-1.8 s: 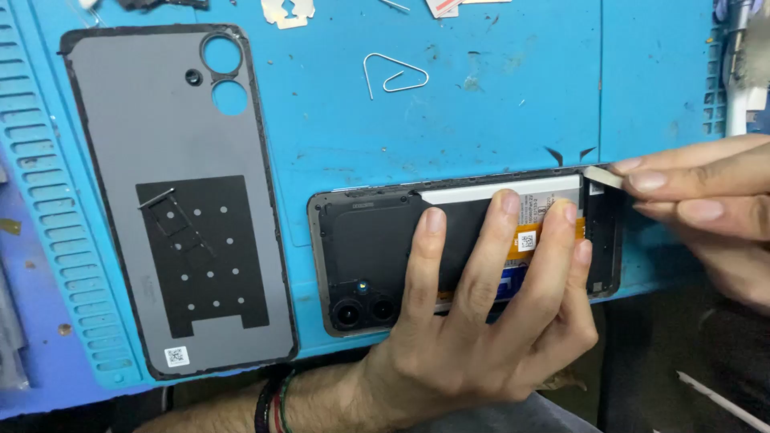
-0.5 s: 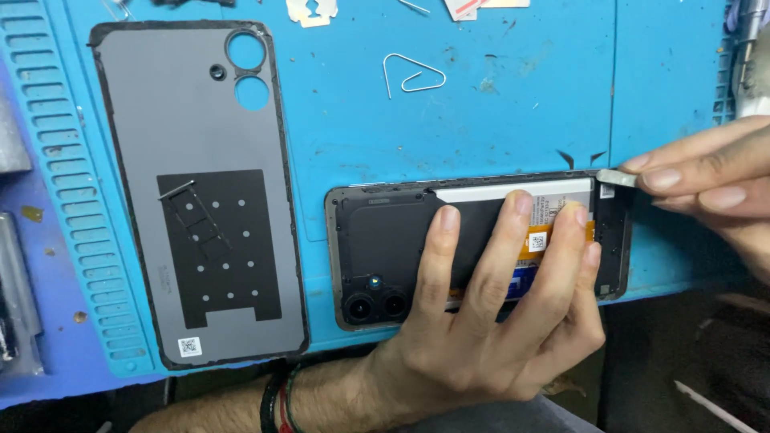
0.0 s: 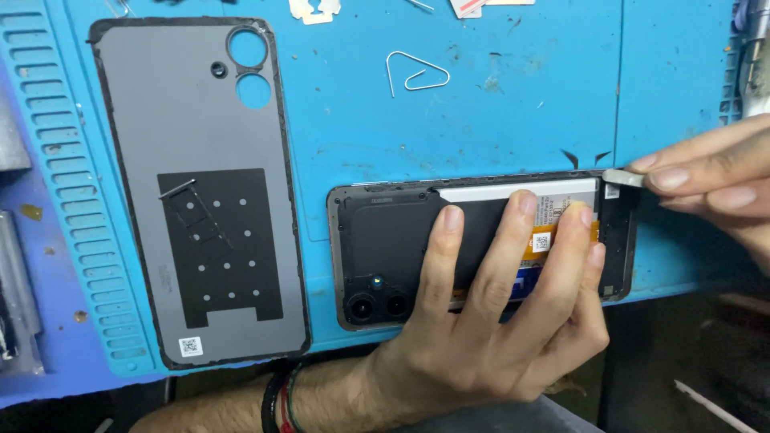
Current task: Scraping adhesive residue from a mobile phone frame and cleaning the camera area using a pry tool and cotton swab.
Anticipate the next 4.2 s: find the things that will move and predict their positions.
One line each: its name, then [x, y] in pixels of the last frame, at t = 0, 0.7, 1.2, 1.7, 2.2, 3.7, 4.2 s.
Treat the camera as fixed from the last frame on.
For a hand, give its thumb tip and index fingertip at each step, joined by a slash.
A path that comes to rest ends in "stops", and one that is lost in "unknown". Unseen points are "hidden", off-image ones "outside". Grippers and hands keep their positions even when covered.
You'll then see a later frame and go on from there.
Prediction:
flat metal pry tool: [628, 179] [610, 180] [607, 179] [603, 180] [600, 179] [618, 181] [635, 178]
right hand: [702, 185]/[668, 186] [678, 196]/[639, 184] [666, 195]/[632, 185] [647, 190]/[620, 183] [687, 192]/[651, 183] [691, 191]/[650, 181] [706, 193]/[662, 176]

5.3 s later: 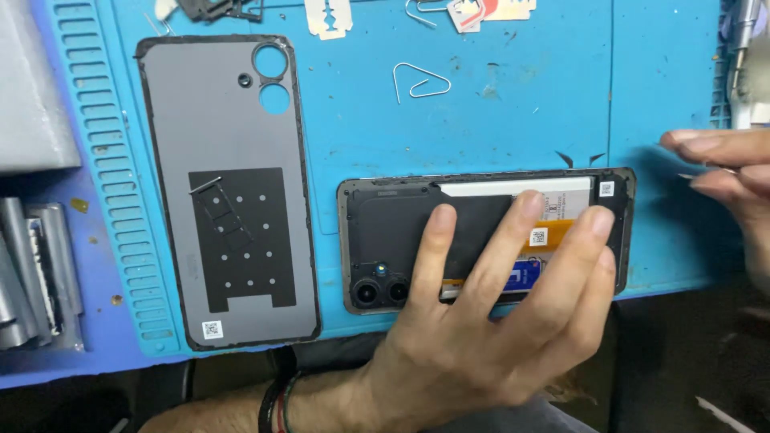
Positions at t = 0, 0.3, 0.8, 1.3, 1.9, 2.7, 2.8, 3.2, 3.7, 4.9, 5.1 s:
opened black smartphone: [485, 241] [499, 246] [493, 225] [469, 213] stops
flat metal pry tool: [712, 171] [682, 187] [677, 158] [603, 179] [591, 176] [608, 174] [625, 174] [599, 172] [599, 171] [616, 170] [623, 173]
left hand: [608, 266]/[604, 261] [561, 364]/[566, 341] [562, 341]/[572, 307] [568, 256]/[569, 235] [575, 253]/[539, 244] [571, 251]/[534, 242] [568, 252]/[541, 244] [572, 252]/[530, 244] [572, 252]/[532, 245] [571, 252]/[533, 245] [565, 253]/[535, 245]
right hand: [726, 176]/[730, 173] [689, 206]/[672, 153] [694, 172]/[703, 156] [659, 205]/[622, 183] [639, 213]/[628, 204] [664, 223]/[616, 167] [678, 203]/[629, 169] [651, 212]/[617, 169] [651, 199]/[624, 173] [665, 199]/[634, 161] [669, 202]/[642, 170]

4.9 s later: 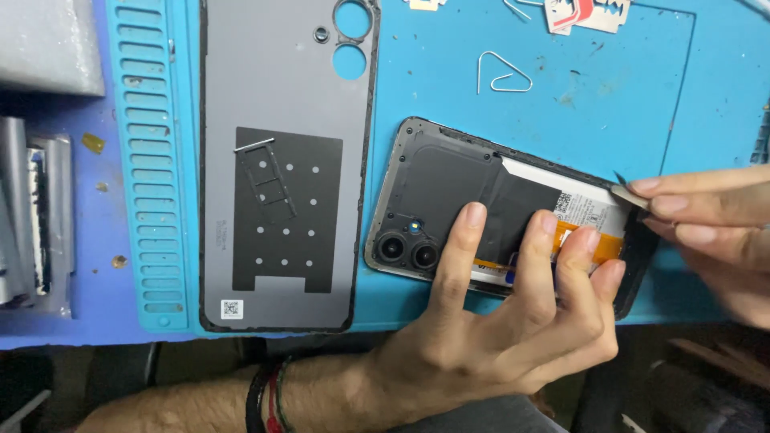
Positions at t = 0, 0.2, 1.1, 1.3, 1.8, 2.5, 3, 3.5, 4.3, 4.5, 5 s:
flat metal pry tool: [635, 200] [641, 204] [631, 194] [636, 200] [628, 195] [607, 194] [606, 192] [603, 191] [594, 192] [643, 203] [629, 200]
left hand: [618, 273]/[592, 261] [609, 274]/[590, 261] [614, 273]/[592, 261] [614, 275]/[592, 266] [609, 270]/[584, 262] [604, 260]/[586, 263] [609, 265]/[587, 261] [610, 264]/[576, 263] [606, 266]/[575, 264] [615, 272]/[581, 268] [617, 273]/[587, 261]
right hand: [680, 235]/[654, 194] [681, 238]/[659, 204] [680, 241]/[647, 194] [679, 235]/[645, 193] [676, 226]/[645, 192] [648, 222]/[631, 200] [650, 228]/[632, 200] [642, 225]/[623, 196] [636, 245]/[645, 234] [690, 247]/[682, 224] [669, 245]/[664, 218]

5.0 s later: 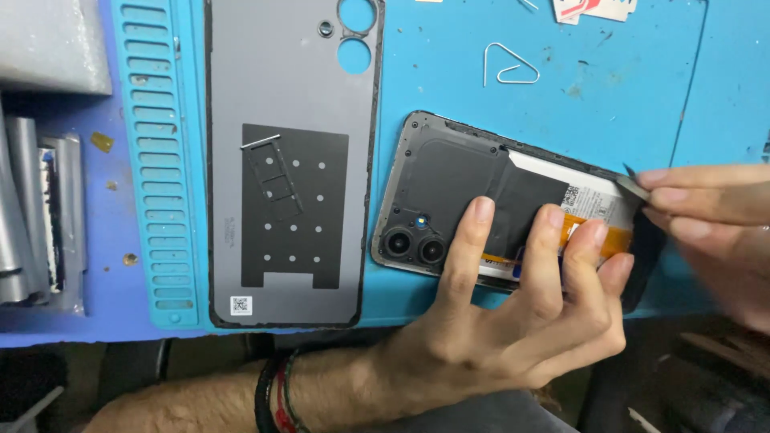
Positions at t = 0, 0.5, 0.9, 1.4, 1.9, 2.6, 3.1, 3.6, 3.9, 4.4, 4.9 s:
flat metal pry tool: [638, 192] [612, 185] [631, 188] [627, 181] [614, 179] [588, 176] [597, 179] [604, 178] [594, 177] [598, 175] [599, 173]
left hand: [626, 267]/[596, 254] [607, 255]/[608, 252] [633, 270]/[603, 257] [610, 246]/[585, 265] [615, 251]/[584, 267] [608, 246]/[574, 268] [596, 235]/[576, 265] [597, 232]/[571, 266] [590, 234]/[568, 271] stops
right hand: [679, 238]/[674, 210] [640, 249]/[661, 225] [668, 226]/[646, 185] [672, 219]/[661, 198] [660, 205]/[651, 198] [633, 223]/[641, 210] [646, 196]/[622, 183] [656, 201]/[629, 181] [644, 242]/[639, 220] [640, 231]/[646, 226] [641, 209]/[646, 217]

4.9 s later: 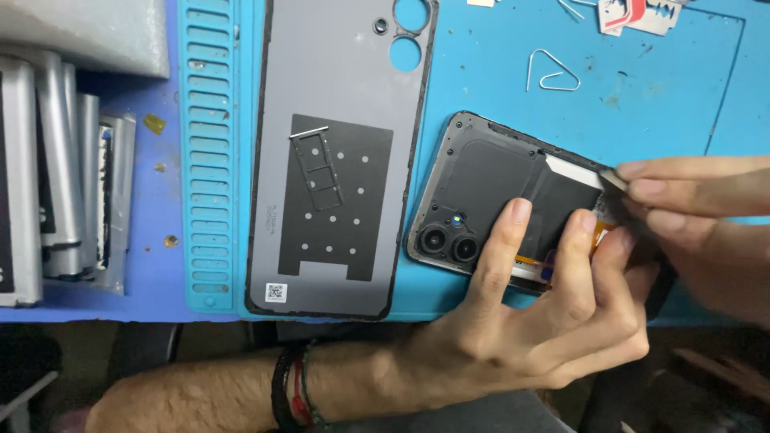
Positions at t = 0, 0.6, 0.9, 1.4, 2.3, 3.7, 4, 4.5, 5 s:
flat metal pry tool: [618, 183] [603, 177] [616, 177] [603, 177] [622, 180] [599, 172] [587, 172] [582, 164] [578, 160]
left hand: [621, 243]/[604, 271] [619, 260]/[603, 268] [622, 245]/[605, 273] [637, 261]/[610, 270] [621, 239]/[603, 263] [628, 260]/[620, 260] [627, 263]/[608, 259] [620, 261]/[606, 266] [621, 262]/[604, 273]
right hand: [658, 220]/[665, 228] [633, 232]/[656, 221] [657, 208]/[663, 228] [650, 198]/[664, 213] [671, 204]/[647, 191] [647, 198]/[631, 192] [632, 203]/[617, 190] [620, 193]/[600, 166] [625, 173]/[599, 170]

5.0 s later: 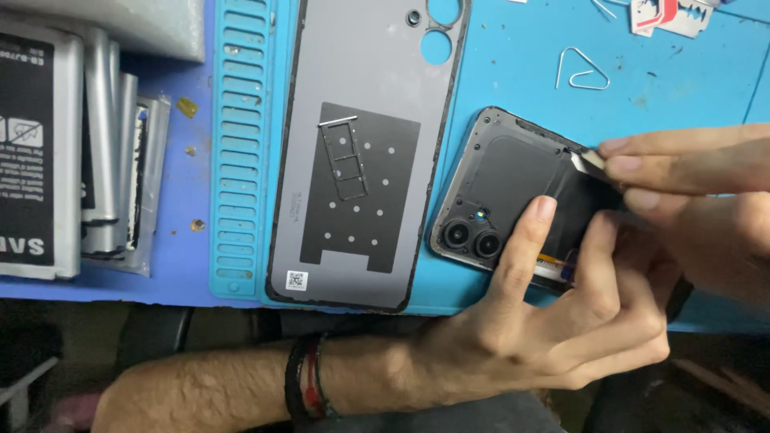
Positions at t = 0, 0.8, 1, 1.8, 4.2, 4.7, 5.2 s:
opened black smartphone: [573, 216] [572, 219] [571, 218] [577, 220] [585, 229] [597, 225] [581, 223]
flat metal pry tool: [598, 162] [590, 165] [593, 167] [594, 167] [701, 174] [658, 200] [650, 196]
left hand: [645, 263]/[629, 273] [645, 267]/[635, 264] [640, 277]/[641, 260] [647, 267]/[647, 261] [675, 295]/[718, 304] [624, 285]/[649, 239] [637, 263]/[628, 245]
right hand: [645, 177]/[619, 173] [641, 194]/[636, 194] [627, 213]/[643, 209] [647, 215]/[658, 209] [767, 165]/[742, 152] [737, 255]/[689, 211] [725, 252]/[704, 225]

